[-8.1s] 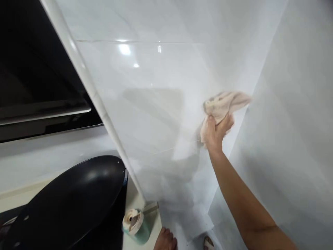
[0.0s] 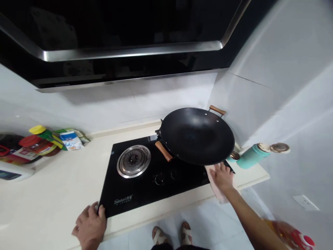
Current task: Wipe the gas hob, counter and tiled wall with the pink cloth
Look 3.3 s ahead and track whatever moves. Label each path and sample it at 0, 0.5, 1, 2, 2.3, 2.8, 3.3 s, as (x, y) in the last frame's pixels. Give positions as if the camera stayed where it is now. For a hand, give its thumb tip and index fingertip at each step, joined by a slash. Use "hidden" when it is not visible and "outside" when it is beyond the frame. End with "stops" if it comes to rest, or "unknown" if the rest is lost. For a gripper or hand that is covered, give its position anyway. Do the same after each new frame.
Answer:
pink cloth: (219, 183) (188, 172) (173, 176) (138, 187) (133, 188) (134, 186) (134, 184)
left hand: (100, 205)/(97, 204) (99, 208)/(97, 206) (99, 210)/(97, 207) (100, 211)/(98, 208) (100, 211)/(98, 208) (100, 212)/(98, 208) (97, 215)/(99, 209)
right hand: (213, 171)/(214, 165) (176, 166)/(174, 162) unknown

